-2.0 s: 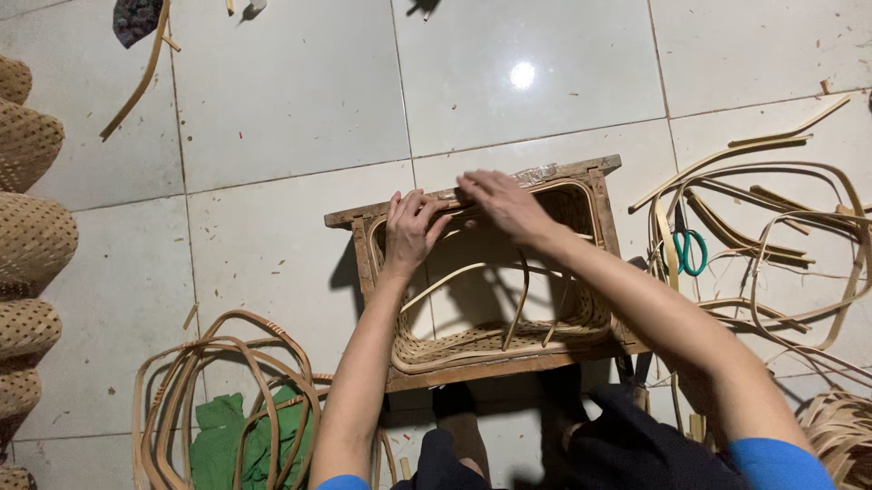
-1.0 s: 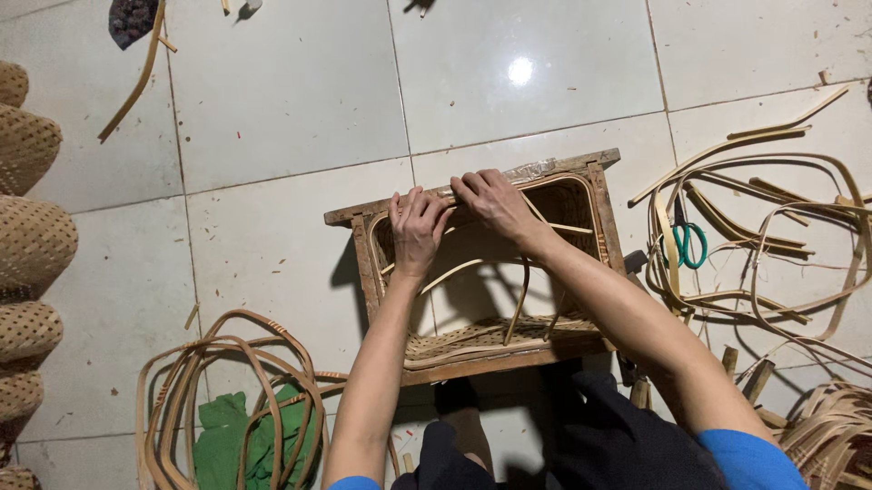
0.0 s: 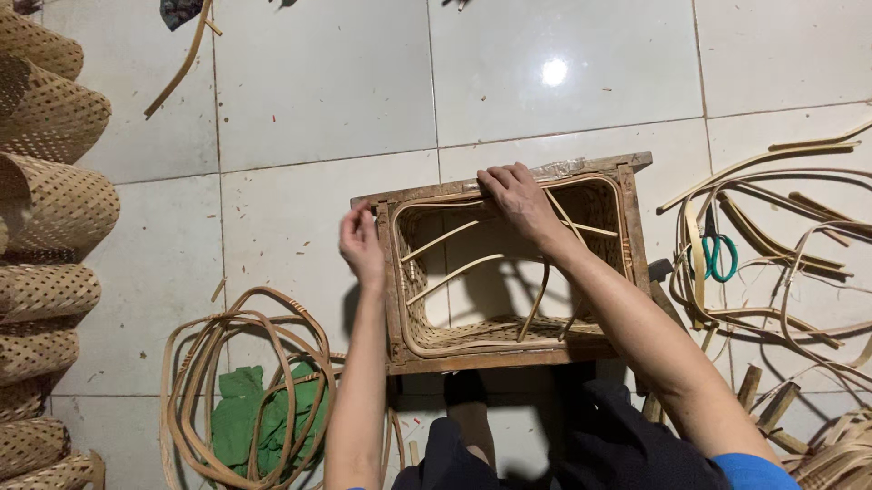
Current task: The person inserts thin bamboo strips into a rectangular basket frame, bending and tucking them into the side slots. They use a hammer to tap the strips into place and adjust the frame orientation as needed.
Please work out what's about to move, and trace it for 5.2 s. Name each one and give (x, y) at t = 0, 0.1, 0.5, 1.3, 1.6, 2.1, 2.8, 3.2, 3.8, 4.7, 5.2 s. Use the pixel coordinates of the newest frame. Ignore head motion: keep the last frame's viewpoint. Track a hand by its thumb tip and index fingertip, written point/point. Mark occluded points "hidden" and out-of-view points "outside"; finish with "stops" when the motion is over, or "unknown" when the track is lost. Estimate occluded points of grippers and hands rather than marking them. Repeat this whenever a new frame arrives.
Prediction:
wooden frame with woven basket: (510, 267) (509, 267) (508, 266) (509, 267) (512, 268) (514, 268) (487, 268) (496, 263) (518, 261) stops
hammer with wooden handle: (665, 299) (665, 299) (665, 299) (665, 299) (665, 299) (665, 299) (662, 307) (669, 300) (432, 228) (414, 215) (439, 203)
left hand: (366, 213)/(363, 205) (382, 217)/(381, 210) (399, 220)/(394, 204) (398, 228)/(390, 215) (398, 227)/(394, 214) (400, 227)/(395, 214) (380, 222)/(362, 209) (386, 225)/(379, 206) (405, 225)/(393, 201) stops
right hand: (494, 198)/(484, 171) (495, 194)/(482, 169) (511, 210)/(524, 202) (464, 198)/(460, 194) (466, 201)/(463, 198) (472, 211)/(468, 205) (648, 288)/(667, 273) (658, 308)/(674, 292) (466, 240)/(446, 199) (465, 218)/(439, 185) (482, 211)/(453, 181)

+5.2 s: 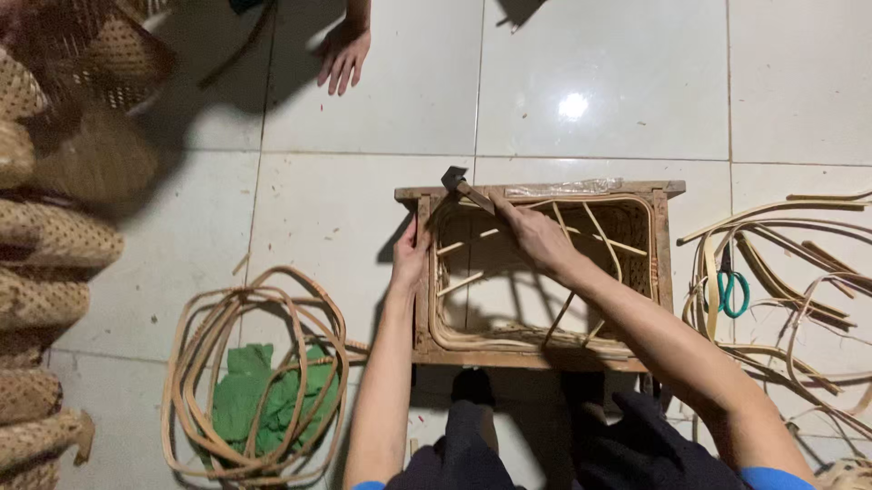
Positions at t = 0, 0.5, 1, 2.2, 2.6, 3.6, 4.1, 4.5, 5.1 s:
hammer with wooden handle: (482, 201) (719, 222) (693, 280) (693, 280) (693, 280) (693, 280) (705, 274) (603, 205) (477, 203)
left hand: (432, 224)/(424, 204) (435, 227)/(415, 207) (441, 219)/(422, 200) (441, 220)/(422, 203) (434, 218)/(425, 208) (424, 208)/(397, 207) (430, 206)/(414, 204) (434, 205)/(416, 202) (432, 227)/(420, 212)
right hand: (509, 221)/(486, 189) (703, 245)/(728, 234) (639, 238)/(640, 216) (500, 218)/(495, 207) (499, 222)/(496, 217) (673, 266)/(703, 253) (693, 290)/(714, 278) (616, 229)/(606, 212) (504, 227)/(480, 193)

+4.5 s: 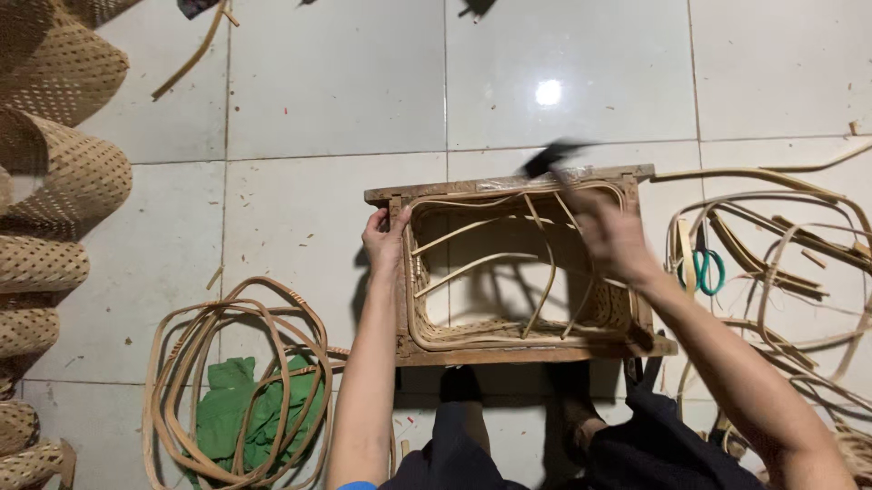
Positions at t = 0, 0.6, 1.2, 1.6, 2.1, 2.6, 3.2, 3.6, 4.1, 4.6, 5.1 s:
wooden frame with woven basket: (520, 268) (521, 269) (520, 269) (514, 267) (494, 270) (470, 273) (496, 273) (505, 267) (515, 268) stops
hammer with wooden handle: (572, 195) (447, 201) (464, 197) (535, 209) (693, 235) (656, 238) stops
thin bamboo strip: hidden hidden hidden hidden hidden hidden (730, 222) (549, 286) (524, 281) (532, 279) (537, 278)
left hand: (410, 204)/(392, 201) (410, 226)/(397, 211) (408, 233)/(398, 219) (432, 219)/(424, 194) (465, 219)/(467, 202) (473, 376)/(468, 339) (478, 377)/(473, 343) (494, 370)/(485, 336) (502, 373)/(486, 346) (492, 205)/(491, 187) (491, 206)/(491, 192)
right hand: (592, 216)/(581, 199) (481, 221)/(455, 188) (504, 215)/(476, 185) (551, 229)/(532, 193) (653, 255)/(678, 232) (640, 252)/(638, 258) (722, 207)/(732, 193) (537, 188)/(532, 188) (515, 193)/(514, 197) (517, 206)/(520, 203) (511, 211)/(518, 212)

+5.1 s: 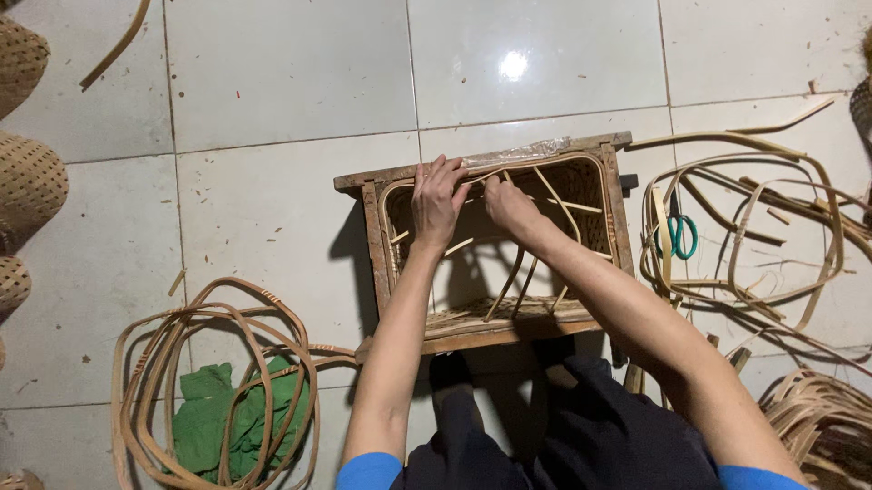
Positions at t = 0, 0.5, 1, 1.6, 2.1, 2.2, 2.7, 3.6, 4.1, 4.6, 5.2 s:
wooden frame with woven basket: (493, 246) (492, 247) (489, 246) (493, 250) (493, 249) (492, 250) (479, 249) (478, 272) (494, 254) stops
left hand: (467, 186)/(466, 171) (463, 186)/(464, 177) (456, 186)/(455, 173) (436, 197)/(430, 188) (436, 190)/(431, 186) (435, 190)/(431, 185) (430, 188)/(425, 177) (408, 213)/(405, 208) (436, 202)/(431, 196) stops
right hand: (487, 189)/(494, 190) (484, 191)/(488, 190) (477, 189)/(479, 182) (463, 181)/(449, 156) (456, 178)/(453, 162) (456, 178)/(453, 163) (444, 174)/(440, 161) (683, 189)/(686, 174) (470, 180)/(463, 177) (458, 206)/(459, 205) (463, 214)/(467, 215)

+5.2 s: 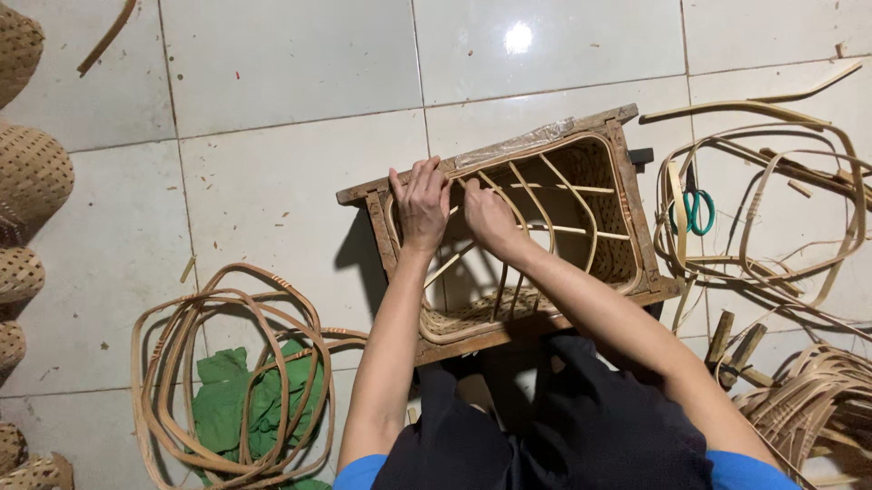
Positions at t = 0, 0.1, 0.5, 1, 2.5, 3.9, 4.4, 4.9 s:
wooden frame with woven basket: (510, 234) (509, 236) (485, 246) (474, 250) (518, 235) (474, 243) (488, 243) (491, 239)
hammer with wooden handle: (642, 167) (642, 167) (642, 167) (642, 167) (642, 167) (642, 167) (636, 160) (534, 190)
thin bamboo strip: (505, 261) (504, 262) (502, 254) (500, 242) stops
thin bamboo strip: hidden hidden hidden (666, 187) (482, 263) (476, 249) stops
left hand: (446, 183)/(443, 180) (446, 184)/(443, 179) (414, 190)/(418, 174) (384, 199)/(384, 191) (432, 188)/(429, 180) (384, 195)/(417, 174) (406, 203)/(430, 176) (399, 186)/(440, 172)
right hand: (472, 195)/(475, 195) (469, 195)/(473, 195) (450, 197)/(448, 183) (636, 192)/(657, 168) (465, 204)/(463, 206) (600, 246)/(620, 222) (628, 204)/(622, 186) (571, 220)/(554, 182)

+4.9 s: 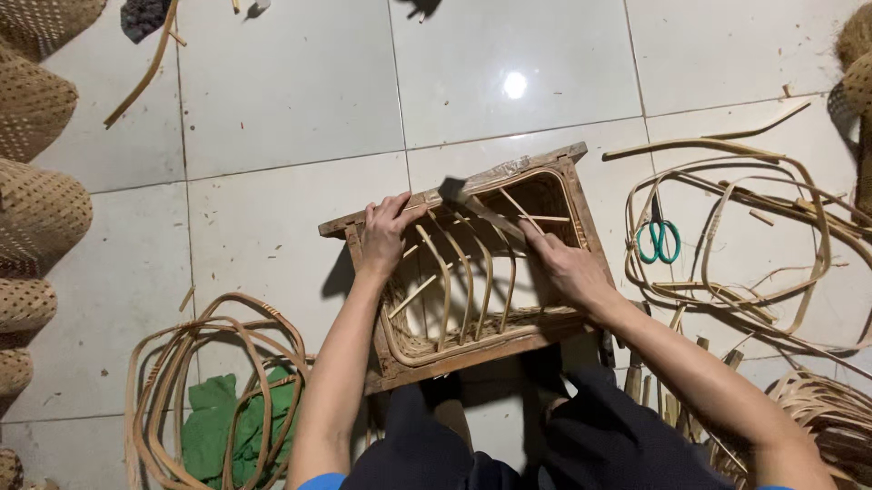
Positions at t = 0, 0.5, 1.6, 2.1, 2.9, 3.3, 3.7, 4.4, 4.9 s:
wooden frame with woven basket: (474, 269) (472, 270) (471, 271) (461, 266) (497, 252) (506, 249) (506, 251) (503, 253) (493, 272)
hammer with wooden handle: (497, 220) (513, 209) (621, 257) (657, 341) (505, 361) (466, 335) (418, 255) (467, 220) (657, 150)
left hand: (387, 221)/(424, 207) (399, 228)/(423, 209) (388, 238)/(404, 210) (390, 353)/(370, 324) (368, 330)/(382, 320) (366, 327)/(384, 314) (416, 333)/(396, 325) (413, 335)/(391, 316) (384, 275)/(372, 248)
right hand: (548, 250)/(528, 215) (567, 245)/(544, 213) (644, 311)/(649, 278) (665, 380)/(667, 352) (572, 364)/(531, 343) (533, 327)/(483, 319) (480, 265)/(452, 245) (511, 244)/(492, 213) (660, 199)/(676, 179)

